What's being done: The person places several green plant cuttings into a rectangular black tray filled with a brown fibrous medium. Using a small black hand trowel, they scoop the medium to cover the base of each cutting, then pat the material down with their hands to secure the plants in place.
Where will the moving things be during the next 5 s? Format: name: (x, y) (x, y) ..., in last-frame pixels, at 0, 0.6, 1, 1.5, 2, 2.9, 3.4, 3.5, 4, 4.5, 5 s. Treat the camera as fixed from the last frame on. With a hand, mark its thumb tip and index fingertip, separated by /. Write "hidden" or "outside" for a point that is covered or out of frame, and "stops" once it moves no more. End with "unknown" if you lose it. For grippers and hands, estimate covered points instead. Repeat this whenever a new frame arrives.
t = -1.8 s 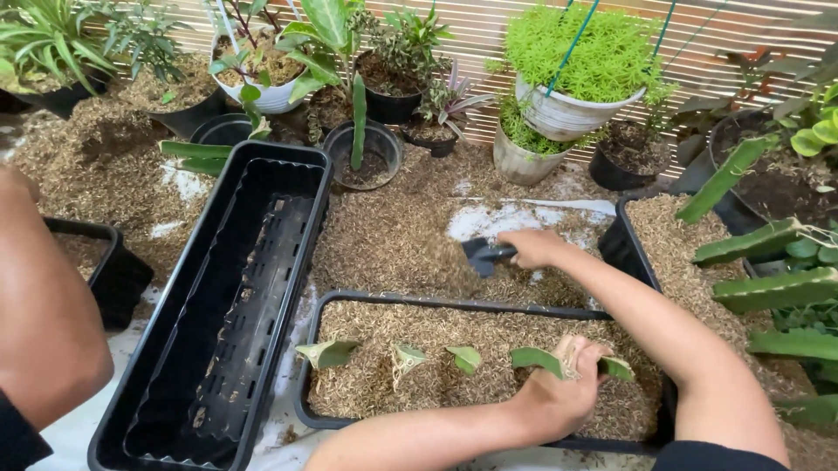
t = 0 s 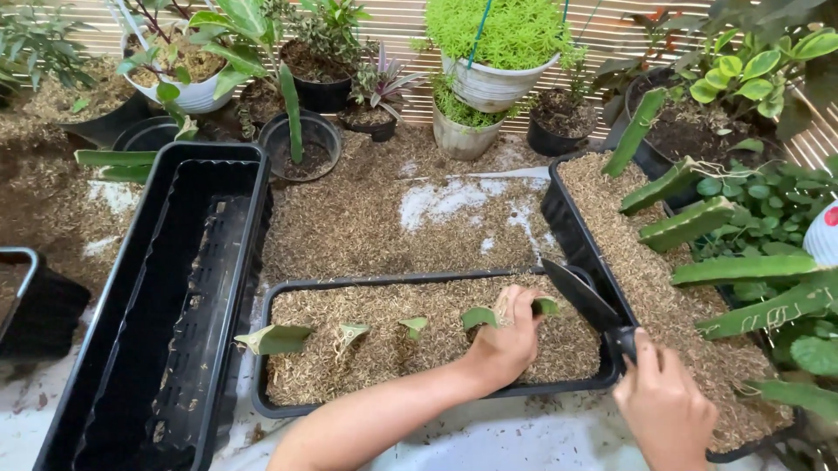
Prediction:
small black hand trowel: (597, 309) (585, 350) (593, 377) (600, 375) (618, 366) (582, 328) (573, 321) (577, 321) (631, 243) (609, 262) (593, 231)
left hand: (513, 294)/(495, 296) (531, 306)/(536, 293) (538, 312)/(537, 290) (533, 343)/(521, 296) (539, 399)/(501, 348) (534, 364)/(506, 331) (554, 400)/(520, 337) (559, 405)/(527, 341) stops
right hand: (637, 360)/(639, 341) (603, 413)/(618, 384) (640, 431)/(632, 400) (668, 414)/(638, 388) (668, 397)/(650, 370) (620, 368)/(626, 336) (606, 368)/(609, 335) (611, 368)/(613, 338) (571, 287)/(562, 273) (563, 297)/(542, 284) (551, 269)/(530, 256)

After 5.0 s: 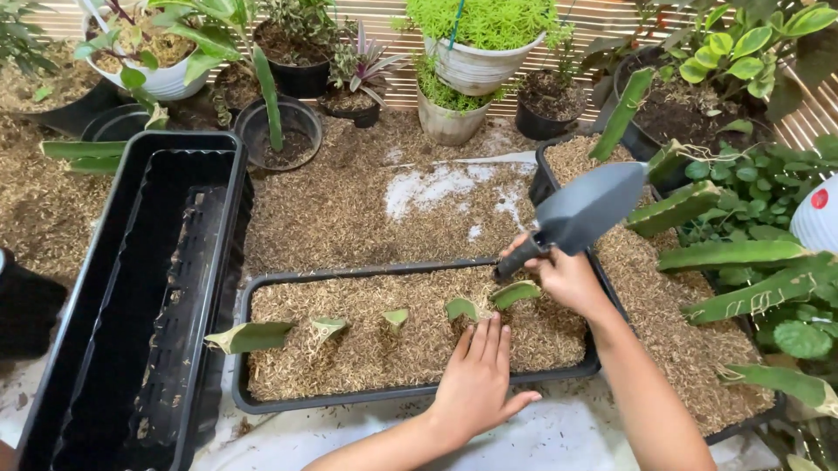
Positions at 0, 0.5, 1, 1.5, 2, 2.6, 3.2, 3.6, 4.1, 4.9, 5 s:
small black hand trowel: (576, 217) (517, 214) (519, 208) (565, 223) (608, 261) (606, 298) (609, 325) (580, 340) (555, 333) (618, 309) (600, 291)
left hand: (541, 396)/(506, 328) (542, 397)/(504, 327) (543, 398)/(506, 329) (542, 399)/(507, 328) (542, 399)/(505, 328) (541, 395)/(503, 327) (526, 399)/(483, 333) (494, 404)/(470, 354) (476, 395)/(458, 355) (533, 400)/(496, 332) (534, 398)/(495, 331)
right hand: (534, 257)/(512, 244) (507, 259)/(480, 257) (485, 256)/(468, 255) (530, 263)/(501, 256) (557, 287)/(530, 270) (549, 311)/(535, 290) (545, 330)/(526, 318) (514, 338)/(492, 325) (503, 349)/(496, 343) (551, 320)/(537, 296) (550, 315)/(533, 288)

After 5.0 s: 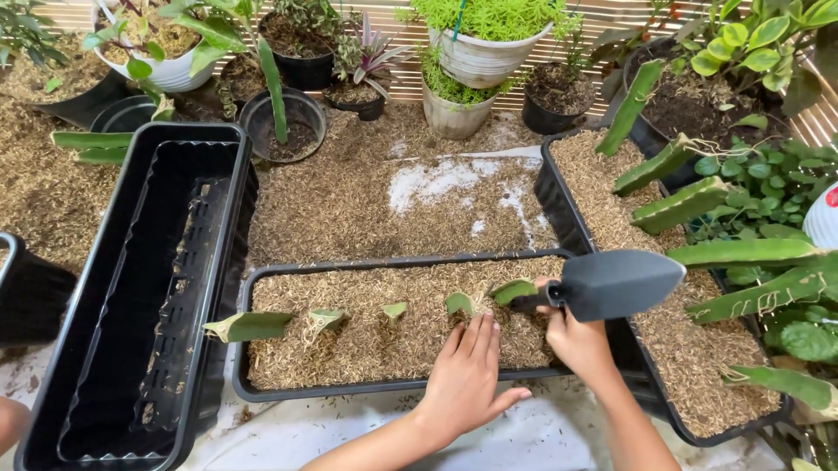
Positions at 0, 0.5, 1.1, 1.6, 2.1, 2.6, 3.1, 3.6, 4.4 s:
small black hand trowel: (602, 287) (574, 219) (513, 211) (549, 216) (609, 250) (622, 270) (636, 287) (596, 262) (505, 158)
left hand: (532, 393)/(495, 325) (531, 387)/(494, 323) (533, 391)/(494, 324) (537, 387)/(495, 322) (542, 396)/(508, 327) (565, 406)/(537, 334) (571, 400)/(545, 329) (573, 399)/(554, 332) (551, 401)/(526, 333)
right hand: (551, 311)/(534, 283) (532, 259)/(512, 251) (499, 260)/(475, 260) (519, 261)/(495, 257) (563, 281)/(536, 265) (577, 306)/(548, 285) (582, 307)/(555, 290) (571, 283)/(547, 266) (517, 211)/(520, 205)

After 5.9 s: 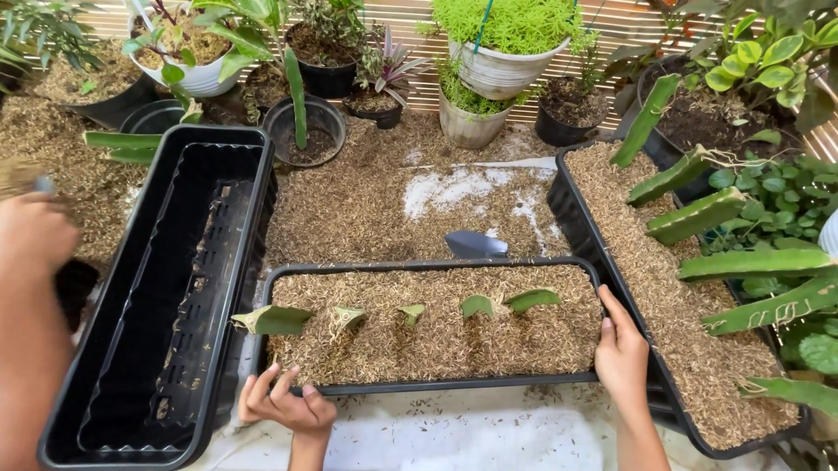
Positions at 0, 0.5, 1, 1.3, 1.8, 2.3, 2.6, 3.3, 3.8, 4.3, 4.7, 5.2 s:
black rectangular tray with brown medium and five cuttings: (432, 327) (416, 327) stops
left hand: (304, 389)/(294, 371) (288, 382)/(282, 369) (488, 392)/(494, 389) (539, 405)/(523, 340) (531, 401)/(518, 344) (530, 406)/(514, 341) (529, 405)/(514, 339) (528, 408)/(506, 339) (528, 414)/(505, 340) (528, 411)/(509, 339) (528, 405)/(518, 344) (526, 402)/(519, 343)
right hand: (605, 324)/(603, 285) (592, 338)/(586, 297) (527, 328)/(533, 286) (523, 341)/(530, 303) (528, 361)/(521, 329) (534, 313)/(533, 310) (511, 227)/(513, 238) (519, 323)/(498, 307) (524, 320)/(500, 302) (526, 333)/(536, 297) (529, 343)/(533, 323) (530, 329)/(535, 323)

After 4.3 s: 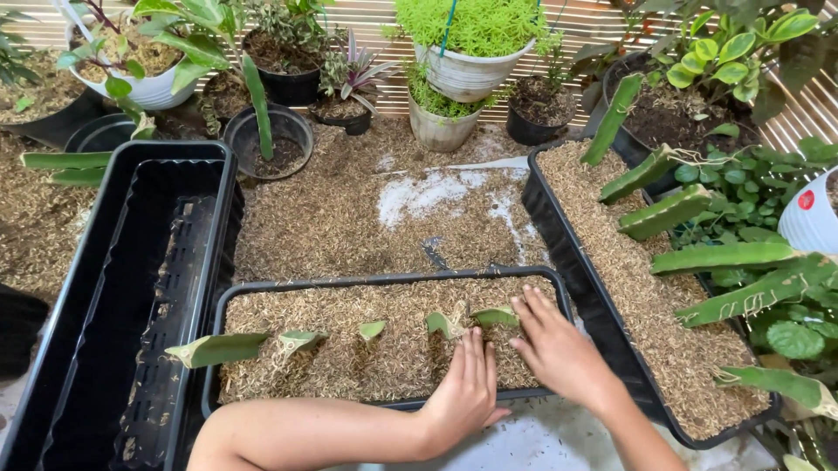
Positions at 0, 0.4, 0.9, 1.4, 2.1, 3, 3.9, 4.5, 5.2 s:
left hand: (513, 417)/(490, 345) (513, 410)/(500, 349) (511, 408)/(501, 348) (515, 411)/(521, 360) (517, 408)/(510, 360) (519, 407)/(506, 360) (517, 407)/(504, 371) (516, 410)/(522, 362) (518, 412)/(511, 363)
right hand: (507, 339)/(515, 301) (511, 348)/(513, 327) (511, 334)/(515, 326) (494, 220)/(499, 209) (509, 343)/(509, 314) (502, 333)/(507, 302) (499, 357)/(498, 331) (512, 234)/(509, 241) (506, 343)/(501, 318)

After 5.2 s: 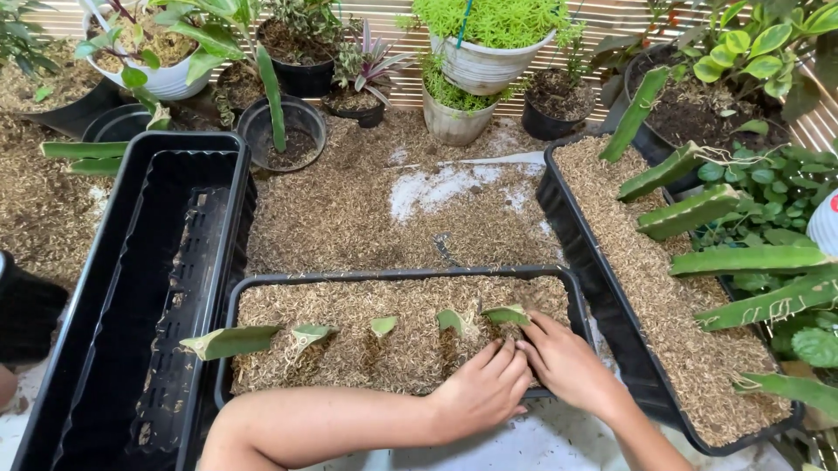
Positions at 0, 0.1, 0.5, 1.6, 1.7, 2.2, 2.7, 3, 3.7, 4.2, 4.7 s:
right hand: (518, 343)/(513, 317) (520, 346)/(515, 326) (517, 354)/(516, 340) (541, 304)/(524, 279) (528, 333)/(517, 304) (515, 342)/(526, 345) (549, 236)/(552, 271) (533, 223)/(532, 206) (551, 351)/(523, 340) (528, 351)/(515, 344) (533, 357)/(523, 347)

